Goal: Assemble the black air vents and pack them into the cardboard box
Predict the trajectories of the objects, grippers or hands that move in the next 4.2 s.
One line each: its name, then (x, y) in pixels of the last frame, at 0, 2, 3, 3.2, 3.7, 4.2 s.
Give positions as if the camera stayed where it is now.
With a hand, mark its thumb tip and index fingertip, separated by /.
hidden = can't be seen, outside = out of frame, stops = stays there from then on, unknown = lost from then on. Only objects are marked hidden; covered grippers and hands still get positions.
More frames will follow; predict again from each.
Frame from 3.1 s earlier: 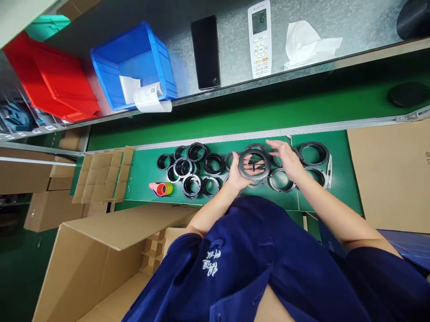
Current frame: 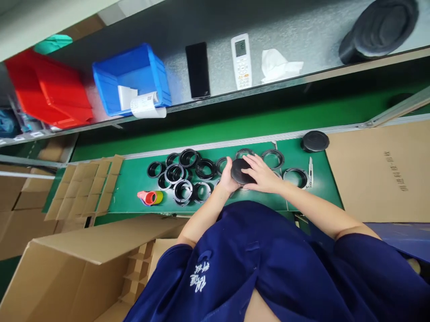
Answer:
round black air vent: (243, 171) (273, 157) stops
round black air vent: hidden hidden (236, 171) (235, 175) (229, 184) (240, 160)

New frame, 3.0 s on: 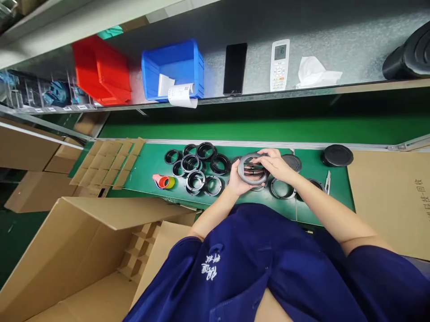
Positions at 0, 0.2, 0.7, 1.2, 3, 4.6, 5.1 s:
round black air vent: (337, 156) (337, 156) (337, 156) (337, 156) (337, 156) (337, 156) (294, 162)
round black air vent: (291, 164) (291, 164) (291, 164) (291, 164) (186, 220) (144, 243) (144, 243)
round black air vent: (253, 169) (251, 172) (243, 180) (256, 161) (141, 273) (135, 261) (135, 261)
left hand: (239, 160)/(258, 162) (236, 162)/(258, 165) (234, 172)/(250, 173) (234, 169)/(247, 172) (152, 266)/(127, 285) unknown
right hand: (260, 160)/(252, 163) (260, 158)/(252, 164) (244, 191)/(241, 174) (245, 175)/(250, 155) (194, 231)/(167, 224) (136, 292)/(141, 294) (280, 160)/(296, 165)

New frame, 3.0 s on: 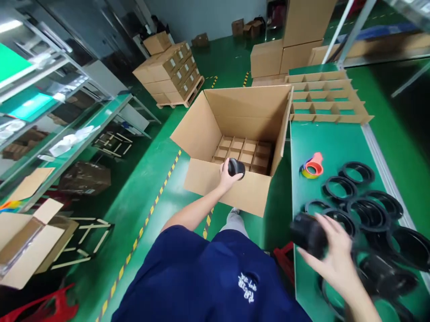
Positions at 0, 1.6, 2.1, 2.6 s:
round black air vent: outside outside outside (346, 299)
round black air vent: (309, 234) (237, 143) stops
round black air vent: (236, 168) (227, 142) stops
right hand: (287, 233)/(296, 204) (222, 165)/(220, 167) outside (368, 304)/outside

